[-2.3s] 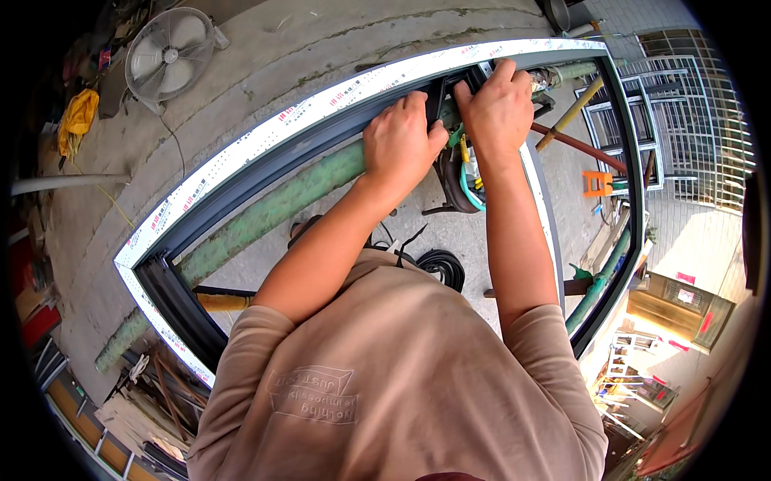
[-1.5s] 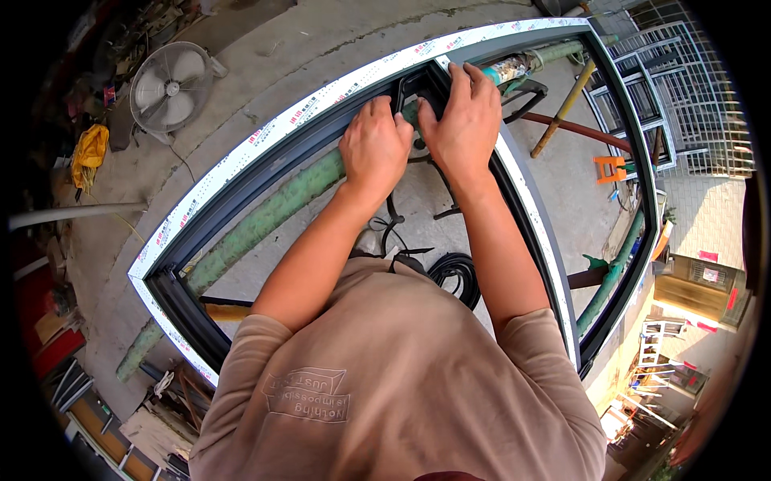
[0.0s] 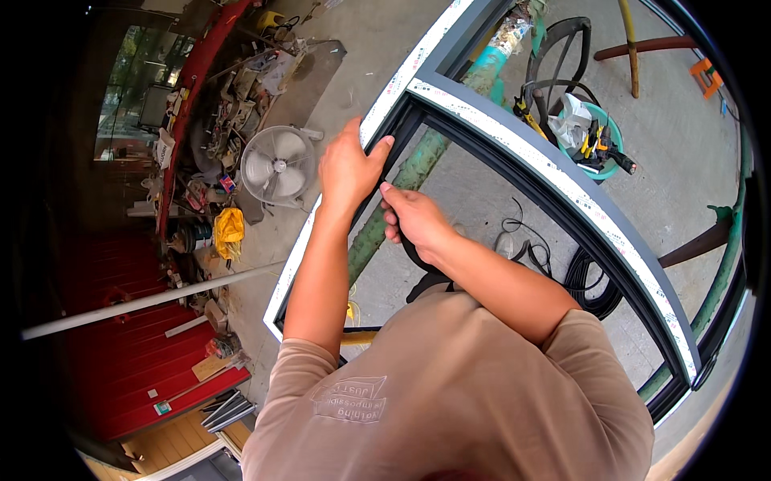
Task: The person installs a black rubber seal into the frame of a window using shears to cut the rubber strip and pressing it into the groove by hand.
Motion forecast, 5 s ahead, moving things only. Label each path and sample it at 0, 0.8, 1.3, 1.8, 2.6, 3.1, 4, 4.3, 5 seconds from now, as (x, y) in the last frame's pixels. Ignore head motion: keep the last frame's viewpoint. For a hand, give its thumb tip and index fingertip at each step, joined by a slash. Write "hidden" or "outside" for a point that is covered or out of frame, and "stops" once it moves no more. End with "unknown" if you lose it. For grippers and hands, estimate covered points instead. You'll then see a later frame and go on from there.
black rubber seal strip: (404, 240) (373, 192) (372, 192) (377, 187) (365, 177) (363, 178) (367, 194) (377, 198) (395, 220)
left hand: (390, 139)/(362, 121) (386, 133)/(357, 133) (390, 132)/(361, 125) (390, 133)/(365, 98) (378, 148)/(363, 96) (373, 148)/(361, 103) (371, 161)/(353, 113) (377, 169)/(362, 114) (382, 168)/(372, 114)
right hand: (382, 183)/(382, 209) (364, 180)/(362, 200) (362, 185)/(357, 196) (358, 183)/(355, 194) (355, 179)/(355, 195) (354, 179)/(351, 195) (362, 176)/(362, 187) (368, 181)/(366, 192) (440, 136)/(438, 99)

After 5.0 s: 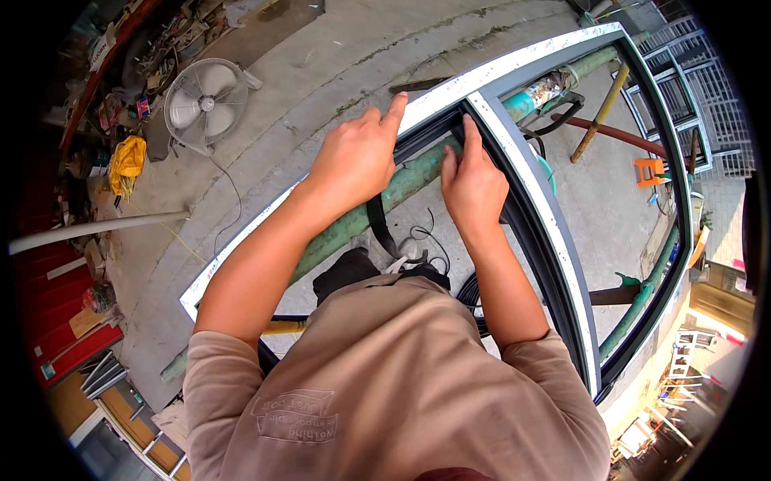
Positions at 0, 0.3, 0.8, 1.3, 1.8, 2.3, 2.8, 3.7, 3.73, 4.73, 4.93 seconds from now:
black rubber seal strip: (376, 216) (377, 218) (377, 217) (377, 216) (367, 209) (363, 212) (331, 241) (312, 260) (312, 261) (274, 254) (279, 248)
left hand: (380, 156)/(398, 97) (381, 158)/(399, 97) (379, 155)/(396, 97) (379, 159)/(396, 99) (372, 155)/(392, 92) (370, 152)/(391, 92) (382, 156)/(392, 100) (330, 262)/(296, 247) (329, 263)/(295, 248) (274, 261)/(269, 238) (274, 263)/(270, 240)
right hand: (452, 150)/(470, 117) (455, 157)/(466, 120) (455, 157)/(459, 116) (399, 186)/(403, 186) (379, 241)/(385, 228) (368, 251)/(374, 242) (324, 272)/(341, 271) (287, 244)/(307, 260) (288, 243)/(308, 259) (337, 86)/(355, 80) (335, 96)/(353, 87)

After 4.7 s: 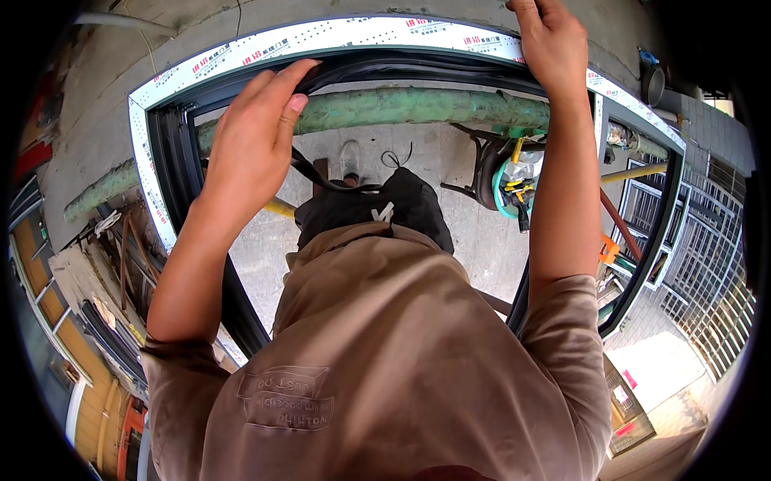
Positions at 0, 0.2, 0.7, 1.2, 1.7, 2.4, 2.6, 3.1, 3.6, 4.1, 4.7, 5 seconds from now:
black rubber seal strip: (304, 87) (314, 83) (322, 90) (328, 94) (307, 88) (312, 108) (313, 107) (319, 108) (315, 98) (319, 101) (315, 126) (318, 124)
left hand: (301, 94)/(310, 64) (297, 97)/(306, 69) (296, 106)/(301, 79) (299, 112)/(304, 98) (284, 99)/(288, 95) (280, 119)/(286, 105) (284, 119)/(290, 108) (295, 119)/(300, 105) (297, 110)/(301, 97) (290, 113)/(295, 102) (294, 135)/(294, 125) (294, 130)/(297, 119)
right hand: outside outside/(512, 2) outside/(500, 12) outside/(496, 13) (477, 3)/(487, 19) (475, 7)/(489, 22) (474, 9)/(488, 25) (478, 8)/(490, 24) (477, 2)/(485, 16) (476, 7)/(486, 21) (475, 20)/(488, 28) (478, 17)/(492, 28)

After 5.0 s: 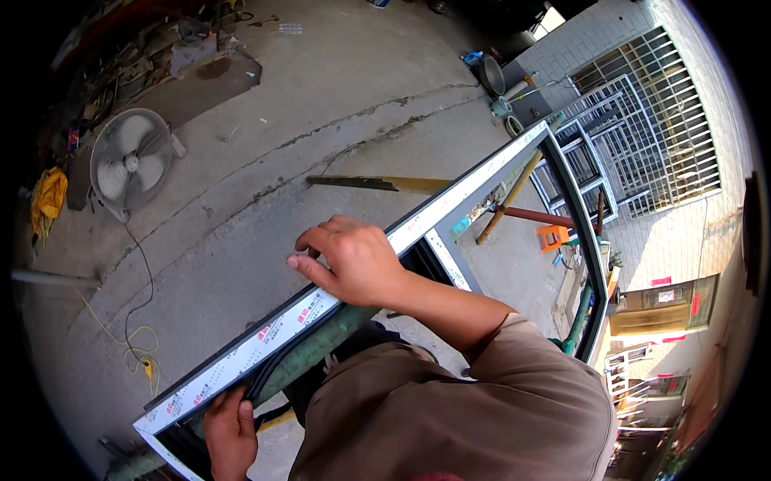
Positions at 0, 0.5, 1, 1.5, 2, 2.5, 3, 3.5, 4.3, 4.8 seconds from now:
black rubber seal strip: (257, 387) (242, 370) (244, 374) (239, 363) (244, 369) (241, 364) (241, 362) stops
left hand: (246, 402)/(241, 389) (230, 391)/(227, 378) (237, 385)/(237, 389) (234, 373)/(234, 377) (236, 374)/(241, 389) (233, 369)/(235, 379) (234, 369)/(236, 377) (231, 364)/(229, 375) (232, 367)/(231, 371) (229, 364)/(228, 367)
right hand: (295, 264)/(312, 254) (293, 254)/(308, 243) (296, 247)/(312, 240) (300, 220)/(298, 218) (333, 302)/(308, 260) (331, 293)/(310, 256) (333, 284)/(312, 256) (307, 304)/(302, 264) (318, 302)/(300, 263) (315, 296)/(299, 262)

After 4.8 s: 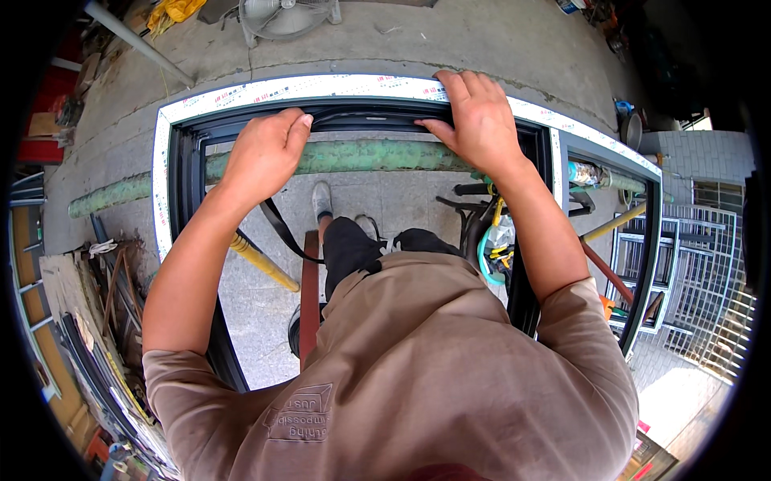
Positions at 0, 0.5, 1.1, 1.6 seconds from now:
black rubber seal strip: (317, 121) (321, 121) (273, 200) (266, 203)
right hand: (428, 122)/(440, 76) (400, 127)/(415, 76) (381, 127)/(394, 77) (396, 121)/(397, 70)

